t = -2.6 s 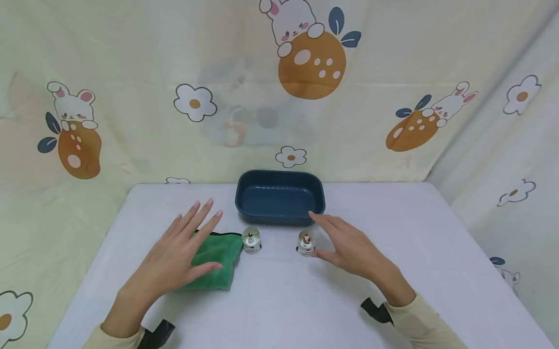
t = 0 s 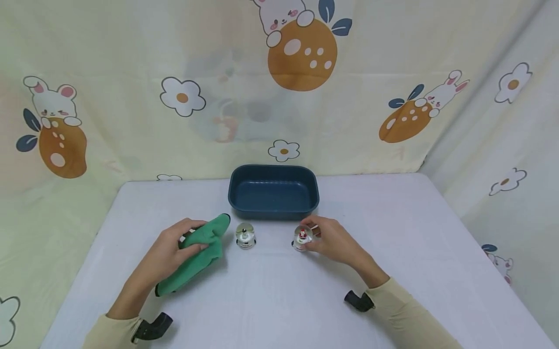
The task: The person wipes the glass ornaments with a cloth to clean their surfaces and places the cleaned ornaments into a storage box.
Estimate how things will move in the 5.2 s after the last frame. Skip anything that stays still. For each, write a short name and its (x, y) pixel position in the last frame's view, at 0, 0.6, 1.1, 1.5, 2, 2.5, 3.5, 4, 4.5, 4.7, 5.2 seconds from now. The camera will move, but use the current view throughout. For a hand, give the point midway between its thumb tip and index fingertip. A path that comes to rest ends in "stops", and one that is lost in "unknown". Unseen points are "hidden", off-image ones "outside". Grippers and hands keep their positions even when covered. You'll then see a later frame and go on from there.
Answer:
green cleaning cloth: (197, 252) (200, 245) (204, 236) (208, 227) (217, 218) (232, 219) (250, 220) (244, 220) (249, 223) (250, 220) (248, 214)
glass snow globe with red Santa: (302, 238) (301, 234) (301, 228) (299, 223) (293, 214) (286, 208) (268, 206) (259, 201) stops
left hand: (219, 234) (217, 228) (217, 221) (219, 213) (228, 206) (243, 206) (260, 200) (252, 196) (261, 207) (263, 207) (259, 204)
right hand: (310, 236) (308, 232) (308, 225) (307, 220) (300, 212) (289, 208) (271, 207) (278, 205) (278, 203) (279, 202) (281, 198)

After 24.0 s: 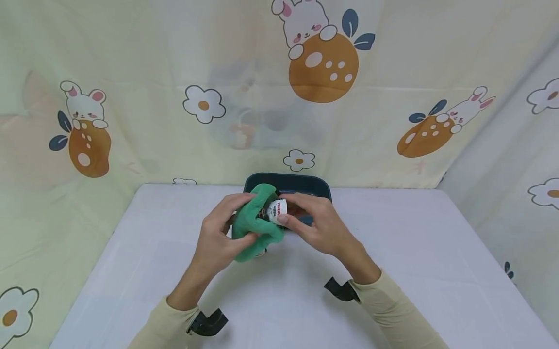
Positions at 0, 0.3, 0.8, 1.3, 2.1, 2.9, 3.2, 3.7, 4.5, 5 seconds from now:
right hand: (287, 208) (288, 208) (288, 214) (288, 219) (289, 221) (290, 215) (290, 210) stops

